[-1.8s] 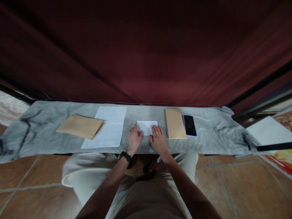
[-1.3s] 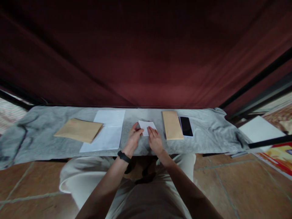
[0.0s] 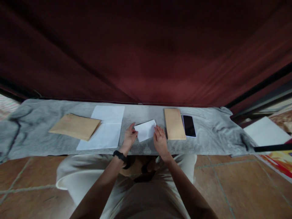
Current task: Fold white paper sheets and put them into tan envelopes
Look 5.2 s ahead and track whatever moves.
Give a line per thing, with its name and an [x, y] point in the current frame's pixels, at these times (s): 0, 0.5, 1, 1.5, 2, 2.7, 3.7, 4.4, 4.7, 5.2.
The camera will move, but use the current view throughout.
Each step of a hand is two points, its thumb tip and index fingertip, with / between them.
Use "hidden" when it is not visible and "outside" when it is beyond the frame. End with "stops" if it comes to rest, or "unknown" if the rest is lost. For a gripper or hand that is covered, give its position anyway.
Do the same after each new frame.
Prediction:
left hand: [137, 132]/[134, 123] [136, 127]/[135, 119] [148, 135]/[149, 126] [144, 133]/[142, 125] [140, 135]/[138, 126] [138, 136]/[136, 128] [143, 132]/[142, 125] [143, 132]/[141, 124] [139, 135]/[136, 126] [137, 131]/[136, 127]
right hand: [155, 135]/[153, 128] [144, 135]/[143, 128] [150, 131]/[147, 125] [147, 131]/[149, 124] [151, 132]/[153, 125] [152, 134]/[154, 126] [153, 130]/[154, 124] stops

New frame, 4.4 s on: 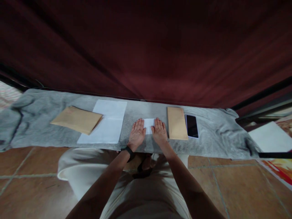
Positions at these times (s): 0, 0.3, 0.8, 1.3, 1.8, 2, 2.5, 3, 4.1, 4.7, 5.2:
left hand: [145, 129]/[143, 121] [141, 132]/[138, 123] [139, 127]/[138, 123] [138, 127]/[141, 127] [144, 129]/[146, 121] [147, 132]/[152, 125] [149, 134]/[153, 126] [149, 134]/[153, 127] [141, 126]/[140, 118] [140, 120]/[142, 119] [138, 134]/[144, 131]
right hand: [153, 128]/[155, 120] [153, 128]/[157, 121] [154, 129]/[157, 121] [154, 129]/[156, 120] [148, 130]/[148, 123] [150, 131]/[150, 124] [154, 132]/[154, 124] [154, 129]/[154, 122] [155, 126]/[157, 119] [156, 120]/[154, 118] [160, 133]/[153, 129]

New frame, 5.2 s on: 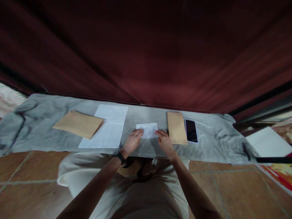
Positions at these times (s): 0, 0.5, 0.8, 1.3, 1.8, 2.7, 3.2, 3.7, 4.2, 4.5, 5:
left hand: [139, 138]/[144, 136] [147, 132]/[149, 126] [148, 135]/[152, 126] [145, 135]/[144, 126] [140, 135]/[139, 126] [142, 137]/[140, 128] [139, 139]/[138, 131] [97, 129]/[95, 126] [99, 127]/[98, 126] [99, 126]/[98, 126] [98, 128]/[99, 126]
right hand: [160, 138]/[153, 134] [152, 133]/[151, 127] [147, 132]/[148, 124] [150, 134]/[153, 125] [152, 135]/[156, 126] [154, 136]/[157, 128] [151, 139]/[151, 131] stops

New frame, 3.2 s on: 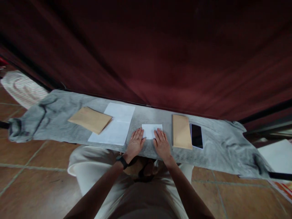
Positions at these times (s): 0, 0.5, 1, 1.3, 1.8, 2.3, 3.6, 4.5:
tan paper envelope: [91, 120] [90, 119] [89, 118] [89, 118] [91, 119] [112, 123] [136, 134] [139, 137]
left hand: [144, 139]/[143, 130] [105, 125]/[103, 123] [107, 124]/[107, 123] [107, 123]/[107, 123] [106, 125]/[107, 123] [123, 134]/[127, 131] [138, 153]/[147, 133] [139, 150]/[148, 131]
right hand: [155, 140]/[155, 131] [156, 140]/[154, 133] [155, 140]/[154, 133] [155, 140]/[154, 133] [156, 140]/[154, 133] [155, 140]/[154, 132] [151, 142]/[149, 140] [152, 143]/[151, 142]

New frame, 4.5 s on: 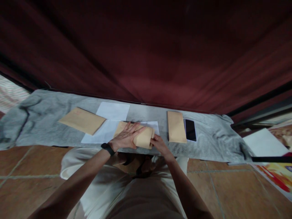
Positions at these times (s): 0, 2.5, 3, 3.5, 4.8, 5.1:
tan paper envelope: [135, 134] [143, 144] [143, 144] [143, 144] [130, 133] [123, 128]
left hand: [136, 148]/[144, 128] [136, 148]/[146, 135] [137, 151]/[147, 137] [137, 150]/[148, 138] [127, 140]/[137, 126] [122, 136]/[127, 120]

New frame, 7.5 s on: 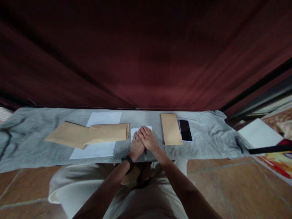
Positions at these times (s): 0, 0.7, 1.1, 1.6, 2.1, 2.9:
left hand: [144, 141]/[147, 131] [144, 144]/[145, 136] [146, 139]/[145, 130] [143, 142]/[141, 133] [139, 148]/[139, 136] [122, 143]/[125, 122]
right hand: [141, 135]/[139, 129] [148, 132]/[146, 127] [146, 139]/[144, 131] [148, 137]/[151, 130] stops

